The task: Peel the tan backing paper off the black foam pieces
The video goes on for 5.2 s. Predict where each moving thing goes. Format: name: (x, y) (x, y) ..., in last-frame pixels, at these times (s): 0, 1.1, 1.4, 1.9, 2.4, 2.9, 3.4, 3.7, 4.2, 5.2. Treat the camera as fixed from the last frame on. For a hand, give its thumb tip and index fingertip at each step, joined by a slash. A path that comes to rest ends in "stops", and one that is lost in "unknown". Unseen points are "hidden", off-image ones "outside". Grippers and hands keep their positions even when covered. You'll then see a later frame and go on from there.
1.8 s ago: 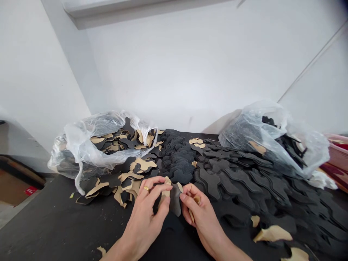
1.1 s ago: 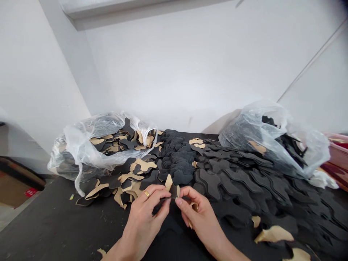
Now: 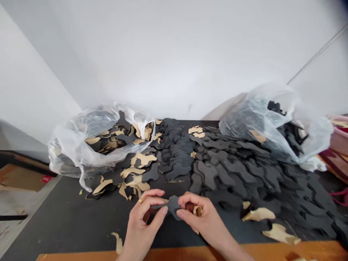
tan backing paper: hidden (171, 221) (171, 214) stops
left hand: (163, 208)/(166, 209) (160, 220)/(165, 218) (162, 210)/(168, 205) (161, 210)/(169, 203) (161, 211)/(169, 203) (162, 210)/(169, 202) (162, 210)/(171, 200) (163, 211)/(170, 198) (170, 214)/(173, 196) (169, 211)/(174, 201)
right hand: (176, 210)/(179, 210) (176, 217)/(176, 201) (177, 208)/(177, 204) (180, 209)/(174, 205) (182, 211)/(172, 202) (182, 211)/(172, 202) (181, 210)/(173, 202) (182, 209)/(173, 202) (182, 209)/(172, 202) (180, 203)/(174, 201)

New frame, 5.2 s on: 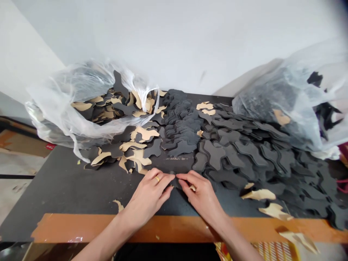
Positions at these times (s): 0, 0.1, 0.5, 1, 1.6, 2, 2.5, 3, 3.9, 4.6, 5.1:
black three-armed foam piece: (174, 179) (176, 179) (174, 181) (173, 172) (173, 180) (174, 179) (174, 179) (172, 181) (171, 181) (219, 168) (227, 178)
dark wavy fabric cutout: (176, 178) (176, 178) (176, 178) (176, 178) (176, 178) (176, 178) (176, 178) (176, 178) (173, 182) (220, 172) (227, 182)
tan backing paper: (172, 188) (172, 188) (171, 188) (171, 175) (190, 200) (179, 191) (178, 193) (187, 202) (185, 190) (249, 177) hidden
dark wavy fabric cutout: hidden hidden hidden hidden hidden (182, 148) (182, 148) (182, 148) (182, 148) (173, 149) (179, 183)
left hand: (170, 185)/(176, 177) (168, 183)/(175, 178) (169, 189)/(174, 178) (166, 175)/(172, 169) (165, 187)/(172, 175) (164, 188)/(171, 186) (163, 189)/(171, 189) (157, 195)/(164, 193) (162, 189)/(164, 187) (161, 156)/(165, 155) (173, 183)/(173, 180)
right hand: (182, 179)/(175, 177) (185, 178)/(179, 174) (181, 186)/(178, 180) (178, 183)/(174, 176) (197, 198)/(197, 200) (189, 189)/(179, 185) (188, 190)/(180, 186) (203, 199)/(182, 184) (194, 192)/(181, 180) (227, 173)/(229, 171) unknown

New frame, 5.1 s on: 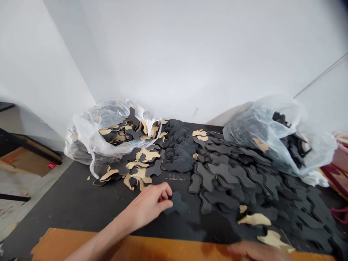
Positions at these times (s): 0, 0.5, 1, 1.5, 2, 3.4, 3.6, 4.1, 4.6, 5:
black three-armed foam piece: (156, 169) (157, 166) (174, 203) (175, 230) (174, 230) (176, 223) stops
dark wavy fabric cutout: (177, 204) (177, 217) stops
left hand: (171, 200)/(171, 198) (155, 170)/(159, 161) (183, 210)/(174, 205) (173, 224)/(172, 230) (172, 225)/(170, 229) (166, 232)/(172, 224) (167, 230)/(173, 223) (166, 230)/(173, 221) (165, 229)/(169, 225) (165, 229)/(170, 224)

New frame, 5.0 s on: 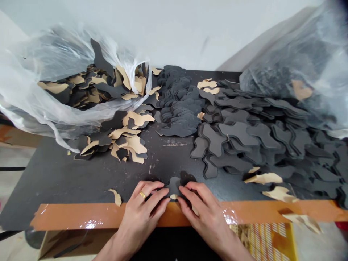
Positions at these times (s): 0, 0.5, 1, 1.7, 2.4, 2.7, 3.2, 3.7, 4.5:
black three-armed foam piece: (175, 186) (174, 186) (174, 185) (179, 183) (180, 187) (181, 187) (176, 187) (174, 189) (235, 132)
dark wavy fabric cutout: (176, 181) (176, 181) (176, 181) (176, 181) (176, 181) (176, 181) (178, 186) (174, 189) (235, 134)
tan backing paper: (173, 196) (174, 197) (174, 197) (175, 193) (186, 260) hidden hidden hidden hidden
left hand: (164, 196)/(169, 192) (164, 194)/(169, 191) (162, 196)/(175, 186) (166, 186)/(177, 179) (166, 197)/(173, 191) (166, 198)/(174, 195) (164, 197)/(173, 192) (162, 199)/(175, 183) (140, 126)/(146, 119)
right hand: (184, 198)/(180, 189) (183, 198)/(179, 189) (184, 199)/(179, 190) (193, 202)/(183, 196) outside/(211, 260) (194, 206)/(185, 200) (184, 201)/(183, 204) (186, 201)/(182, 203) (181, 138)/(181, 131)

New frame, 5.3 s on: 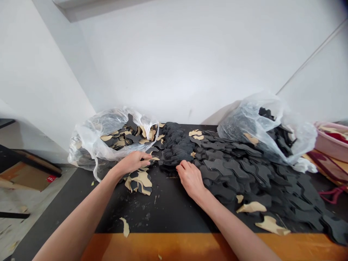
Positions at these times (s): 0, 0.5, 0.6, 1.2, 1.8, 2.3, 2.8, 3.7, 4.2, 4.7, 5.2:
black three-armed foam piece: (153, 157) (152, 157) (152, 155) (157, 193) (171, 216) (172, 223) (174, 234) (175, 233) (175, 233) (175, 233) (176, 227)
dark wavy fabric cutout: (173, 162) (171, 160) (171, 169) (172, 204) (176, 207) stops
left hand: (151, 162)/(155, 158) (153, 159)/(154, 159) (152, 151)/(153, 153) (155, 182)/(153, 182) (169, 209)/(170, 204) (168, 218)/(168, 206) (170, 239)/(170, 225) (174, 223)/(173, 220) (174, 229)/(170, 219) (173, 230)/(171, 225) (175, 219)/(173, 219)
right hand: (180, 169)/(178, 172) (182, 160)/(180, 161) (181, 167)/(179, 168) (185, 206)/(183, 206) (176, 213)/(178, 212) (176, 219)/(178, 213) (178, 229)/(176, 221) (178, 226)/(178, 222) (177, 228)/(177, 224) (177, 227)/(176, 228) (179, 220)/(176, 217)

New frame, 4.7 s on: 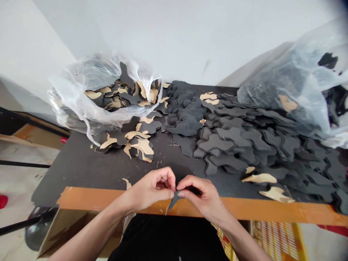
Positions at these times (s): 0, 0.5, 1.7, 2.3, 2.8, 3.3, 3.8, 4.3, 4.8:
black three-armed foam piece: (176, 196) (177, 192) (168, 194) (174, 191) (175, 183) (174, 181) stops
left hand: (174, 194)/(172, 190) (176, 185)/(175, 185) (168, 198)/(170, 193) (168, 193)/(165, 190) (167, 191)/(168, 188) (166, 188)/(174, 180) stops
right hand: (178, 191)/(177, 193) (181, 185)/(178, 183) (177, 202)/(175, 206) (180, 198)/(172, 176) (181, 186)/(182, 182) (180, 189)/(177, 181) stops

